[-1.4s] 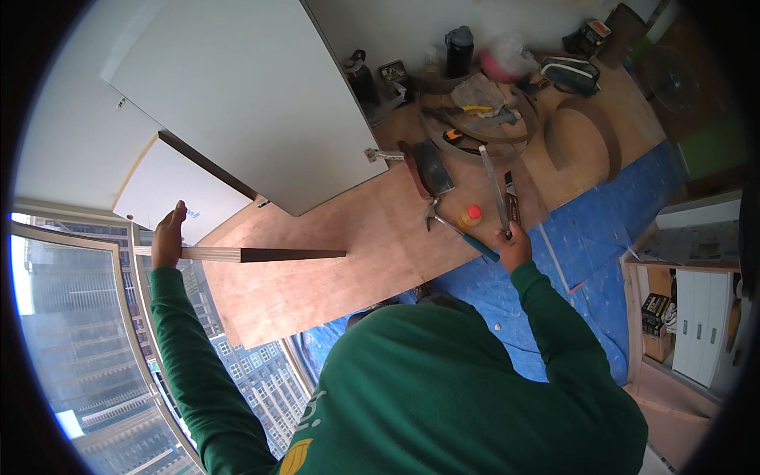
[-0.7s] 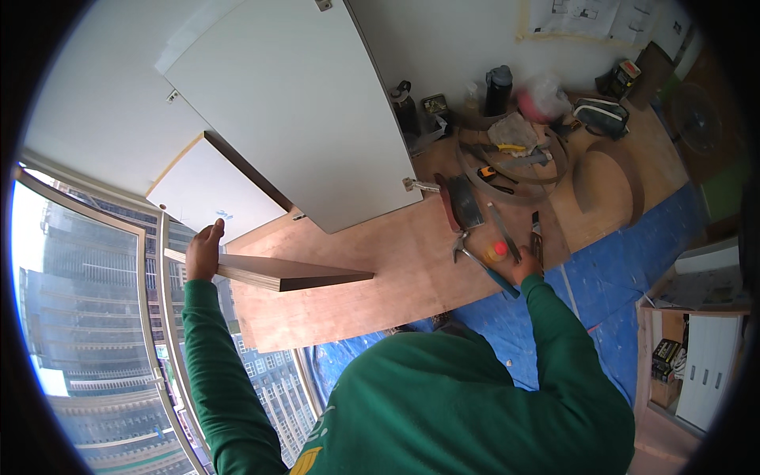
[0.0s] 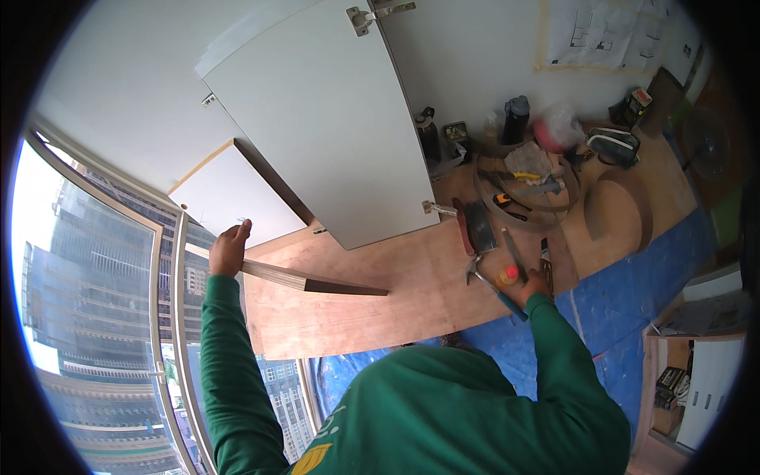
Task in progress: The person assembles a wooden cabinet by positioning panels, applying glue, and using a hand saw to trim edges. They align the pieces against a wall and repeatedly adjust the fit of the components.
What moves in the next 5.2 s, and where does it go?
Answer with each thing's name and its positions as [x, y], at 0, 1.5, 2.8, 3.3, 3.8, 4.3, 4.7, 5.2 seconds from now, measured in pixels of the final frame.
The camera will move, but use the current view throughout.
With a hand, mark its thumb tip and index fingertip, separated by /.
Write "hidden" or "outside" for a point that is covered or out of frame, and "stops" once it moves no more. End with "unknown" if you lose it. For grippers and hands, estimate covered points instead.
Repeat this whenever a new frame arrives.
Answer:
white and wood-veneer cabinet panel: [299, 281] [294, 269] [299, 263] stops
left hand: [244, 220]/[246, 232] [257, 212]/[261, 226] [260, 208]/[263, 221] [261, 205]/[263, 216] stops
right hand: [524, 279]/[529, 271] [422, 315]/[424, 331] [446, 308]/[460, 317] [453, 309]/[465, 316] [456, 311]/[466, 315] [460, 313]/[468, 314] [462, 315]/[469, 314] [464, 317]/[469, 313]

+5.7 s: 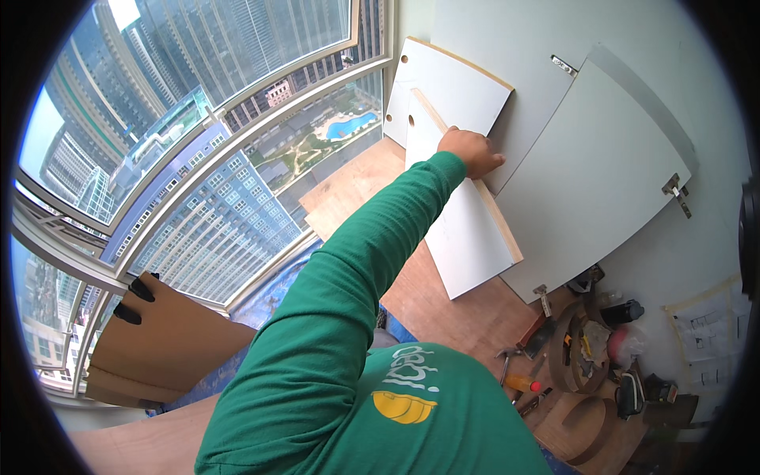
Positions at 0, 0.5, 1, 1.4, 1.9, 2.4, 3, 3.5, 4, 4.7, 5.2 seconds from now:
white and wood-veneer cabinet panel: [463, 217] [462, 217] [455, 220] [436, 196] [431, 185] [443, 197] [438, 194] stops
left hand: [501, 159]/[482, 160] [498, 158]/[479, 162] [500, 161]/[479, 164] [465, 127]/[454, 125] [441, 104]/[432, 99] [448, 106]/[432, 111] [448, 104]/[433, 112] stops
right hand: [467, 373]/[469, 370] [541, 288]/[543, 268] [472, 251]/[491, 201] [459, 262]/[480, 210] [461, 254]/[487, 216] [482, 214]/[480, 237] [440, 144]/[448, 179] [425, 115]/[429, 144] [470, 178]/[468, 206] [515, 267]/[511, 285] [528, 282]/[517, 287]

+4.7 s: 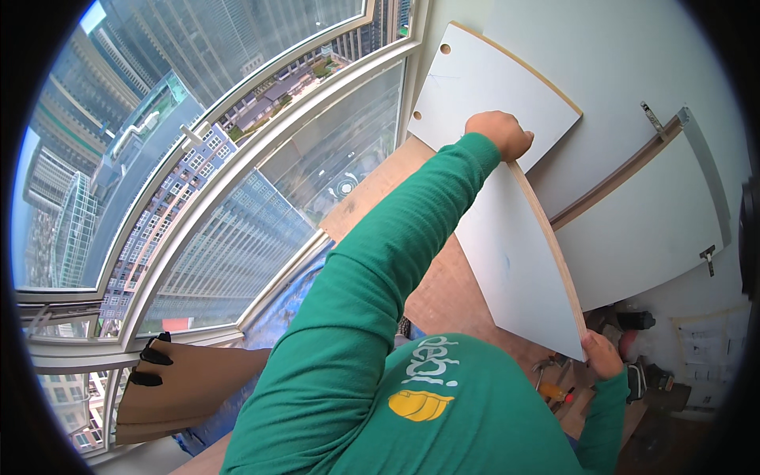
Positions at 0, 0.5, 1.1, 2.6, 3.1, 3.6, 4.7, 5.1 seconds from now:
white and wood-veneer cabinet panel: [513, 247] [517, 247] [516, 247] [513, 248] [514, 248] [516, 246] [519, 251] [499, 258]
left hand: [527, 133]/[505, 142] [529, 133]/[507, 141] [527, 134]/[505, 142] [528, 137]/[508, 141] [525, 136]/[507, 140] [529, 135]/[510, 139] [529, 133]/[508, 134] [511, 122]/[488, 123]
right hand: [585, 335]/[571, 337] [593, 349]/[576, 338] [591, 353]/[574, 340] [562, 243]/[546, 267] [567, 258]/[552, 280] [588, 306]/[572, 320] [510, 390]/[507, 398] [489, 398]/[485, 402]

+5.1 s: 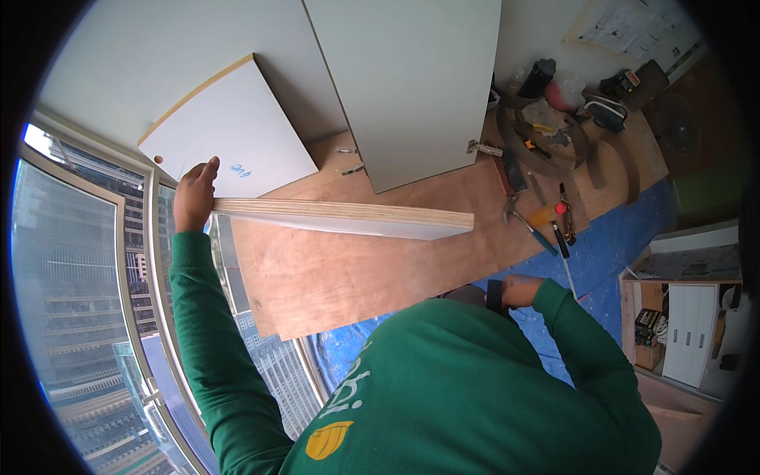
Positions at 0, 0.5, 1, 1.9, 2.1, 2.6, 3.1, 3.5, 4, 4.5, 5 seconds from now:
white and wood-veneer cabinet panel: [344, 221] [339, 243] [339, 238] [325, 273] [327, 272] [331, 268] [332, 270] [334, 267] [342, 199] [344, 194] [328, 208]
left hand: [212, 157]/[214, 171] [194, 191]/[197, 197] [190, 186]/[193, 191] [187, 188]/[191, 194] [187, 187]/[191, 193] [191, 187]/[194, 192] [189, 197]/[194, 200] [190, 194]/[194, 197] [216, 136]/[211, 145] [201, 189]/[228, 172] [195, 203]/[210, 186]
right hand: [488, 300]/[494, 301] [445, 277]/[419, 240] [454, 261]/[442, 230] [455, 261]/[435, 244] [451, 259]/[441, 251] [457, 256]/[462, 256] [459, 260]/[458, 253] [450, 262]/[440, 240] [435, 222]/[427, 197] [441, 202]/[437, 187] [422, 226]/[415, 209]

